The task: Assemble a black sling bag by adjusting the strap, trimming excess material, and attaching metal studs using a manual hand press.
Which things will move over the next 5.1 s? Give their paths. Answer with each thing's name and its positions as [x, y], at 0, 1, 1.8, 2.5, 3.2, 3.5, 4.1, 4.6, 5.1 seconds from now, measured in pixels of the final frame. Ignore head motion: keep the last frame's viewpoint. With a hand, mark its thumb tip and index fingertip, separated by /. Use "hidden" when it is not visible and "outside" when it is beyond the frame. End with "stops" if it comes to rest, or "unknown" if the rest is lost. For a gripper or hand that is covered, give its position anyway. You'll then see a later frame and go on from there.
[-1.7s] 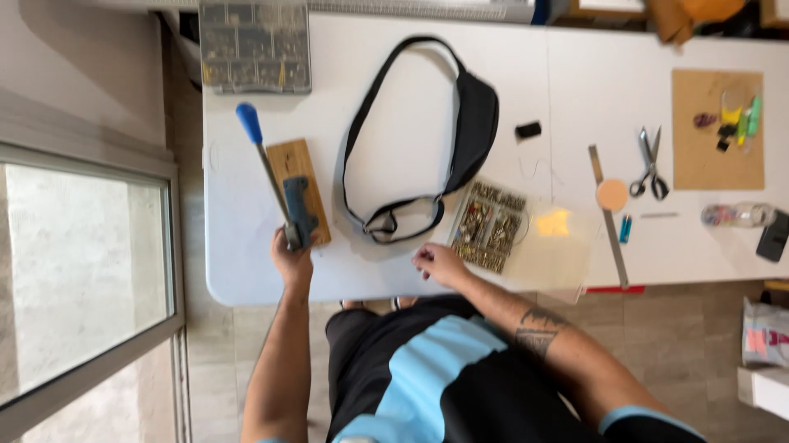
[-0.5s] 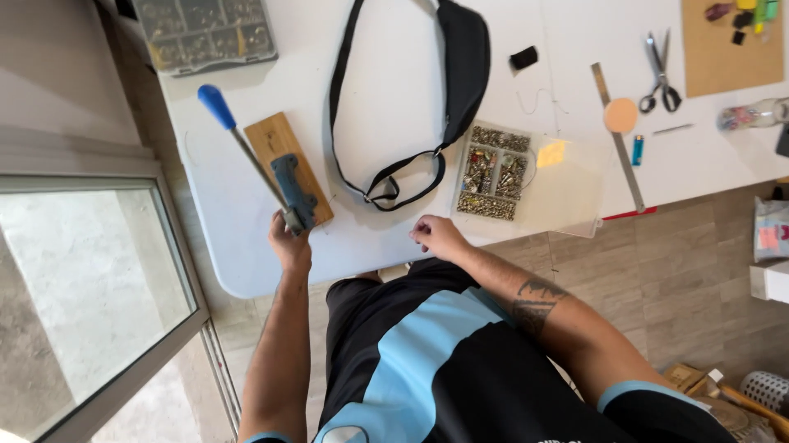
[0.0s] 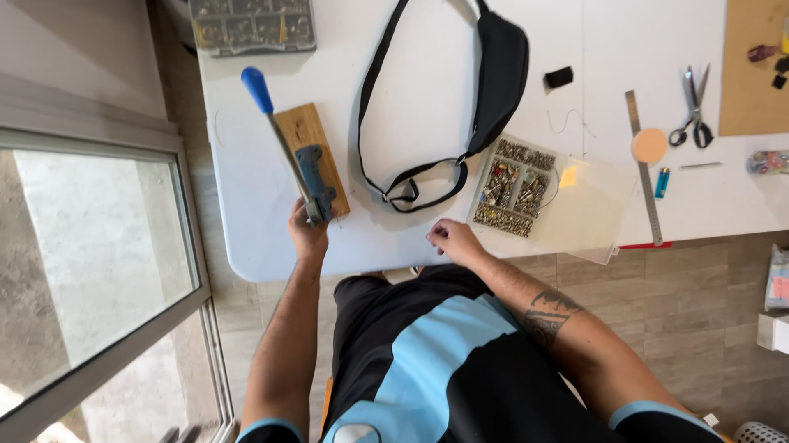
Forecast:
black sling bag with strap: [497, 80] [489, 75] [499, 94] [498, 104] [484, 124] [474, 140] [461, 157] [439, 167] [405, 170]
left hand: [338, 210]/[325, 209] [392, 201]/[396, 163] [417, 215]/[412, 183] [422, 223]/[420, 188] [407, 256]/[409, 224] [411, 245]/[408, 246] [402, 263]/[403, 262] [349, 242]/[346, 241] [325, 225]/[321, 225]
right hand: [430, 242]/[430, 240] [406, 198]/[409, 190] [428, 223]/[415, 189] [434, 226]/[421, 208] [426, 229]/[425, 225] [421, 245]/[414, 242] [411, 269]/[397, 254] [352, 240]/[350, 236] [327, 224]/[335, 216]

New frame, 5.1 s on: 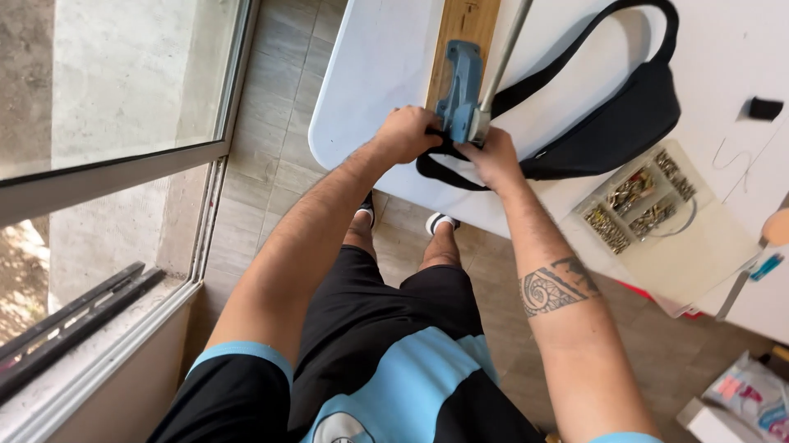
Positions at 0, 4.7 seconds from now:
black sling bag with strap: [613, 126] [592, 138]
hand press with blue-handled lever: [465, 84] [451, 98]
left hand: [442, 140]/[435, 137] [507, 52]/[500, 57]
right hand: [456, 141]/[463, 136] [455, 287]/[473, 247]

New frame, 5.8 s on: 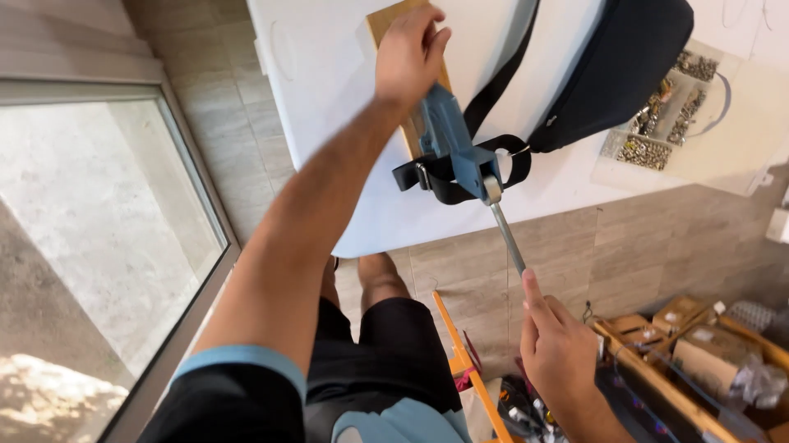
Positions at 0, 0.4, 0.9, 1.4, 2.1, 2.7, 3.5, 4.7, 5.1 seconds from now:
black sling bag with strap: [613, 71] [620, 65] [609, 77] [607, 77] [599, 77] [595, 61] [619, 46] [617, 74] [617, 74]
hand press with blue-handled lever: [459, 148] [461, 134] [457, 135] [455, 137] [456, 133] [461, 129] [458, 117] [456, 151] [461, 144]
left hand: [442, 45]/[440, 44] [435, 178]/[441, 156] [439, 161]/[451, 162] [439, 158]/[452, 156] [435, 156]/[451, 152] [414, 108]/[416, 123] [450, 150]/[449, 145] [483, 32]/[458, 35] [478, 25]/[455, 33]
right hand: [534, 308]/[530, 278] [537, 303]/[534, 271] [539, 312]/[536, 277] [604, 295]/[582, 252] [591, 304]/[573, 258] [548, 317]/[542, 275] [564, 313]/[551, 268] [535, 312]/[534, 278] [529, 302]/[531, 275]

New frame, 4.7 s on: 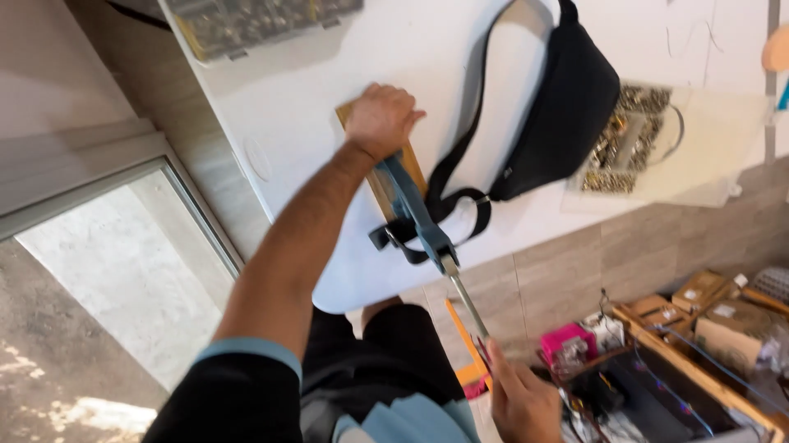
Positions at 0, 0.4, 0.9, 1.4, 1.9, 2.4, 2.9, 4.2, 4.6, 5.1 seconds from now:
black sling bag with strap: [561, 111] [561, 111] [561, 111] [561, 111] [554, 107] [552, 104] [549, 112] [615, 78] [491, 90] [494, 105]
hand press with blue-handled lever: [417, 215] [416, 207] [410, 196] [407, 187] [406, 183] [400, 182] [388, 192] stops
left hand: [424, 103]/[403, 108] [419, 98]/[400, 107] [413, 94]/[393, 106] [385, 152]/[380, 158] [406, 213]/[403, 203] [407, 214]/[406, 203] [427, 235]/[414, 230] [696, 190]/[657, 199] [229, 82]/outside outside
right hand: [497, 361]/[492, 332] [490, 354]/[486, 333] [491, 352]/[487, 332] [487, 353]/[478, 326] [494, 369]/[483, 336] [431, 260]/[458, 185] [559, 308]/[545, 289] [608, 155]/[610, 159] [529, 113]/[548, 102] unknown

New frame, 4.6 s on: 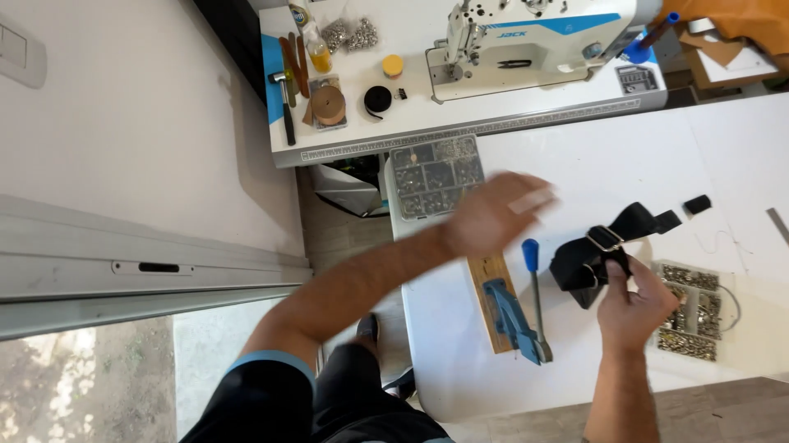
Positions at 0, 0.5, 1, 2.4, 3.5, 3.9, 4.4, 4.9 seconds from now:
black sling bag with strap: [584, 263] [583, 259] [582, 255] [679, 357] [669, 358] [661, 342] [655, 326] [679, 338]
clear bag of metal studs: [362, 33] [362, 33] [375, 40] [568, 295] [564, 309] stops
clear bag of silver stud caps: [335, 34] [335, 34] [346, 50] hidden hidden hidden [576, 347] [572, 363]
left hand: [535, 219]/[550, 200] [355, 57]/[346, 32] [372, 57]/[401, 51] [547, 295]/[556, 285] [481, 398]/[478, 394] [572, 369]/[559, 341] [560, 348]/[563, 341] [564, 368]/[567, 365]

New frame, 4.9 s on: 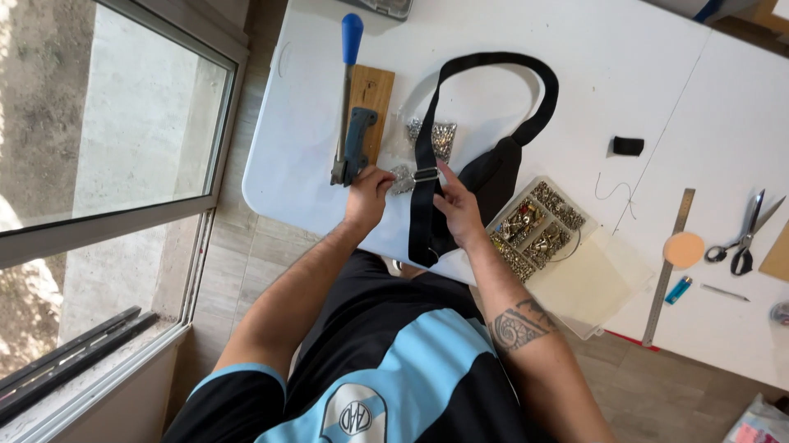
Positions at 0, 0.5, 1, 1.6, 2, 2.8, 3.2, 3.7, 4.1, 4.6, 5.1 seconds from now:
clear bag of silver stud caps: [399, 180] [361, 159] [400, 196] [397, 197] [404, 195] [433, 226] stops
left hand: [390, 181]/[394, 179] [391, 185]/[393, 185] [397, 200]/[392, 195] [401, 188]/[401, 190] [405, 191]/[404, 194] [407, 185]/[406, 185] [447, 193]/[452, 191] [449, 207]/[452, 207] [453, 207]/[455, 212] [459, 208]/[463, 204] [450, 210]/[458, 192]
right hand: [430, 193]/[427, 186] [423, 174]/[423, 172] [425, 182]/[429, 180] [421, 194]/[424, 192] [431, 195]/[433, 192] [439, 202]/[440, 201] [440, 206]/[442, 207] [442, 212]/[443, 211] [446, 216]/[449, 218] [458, 207]/[463, 200] [458, 202]/[457, 202]

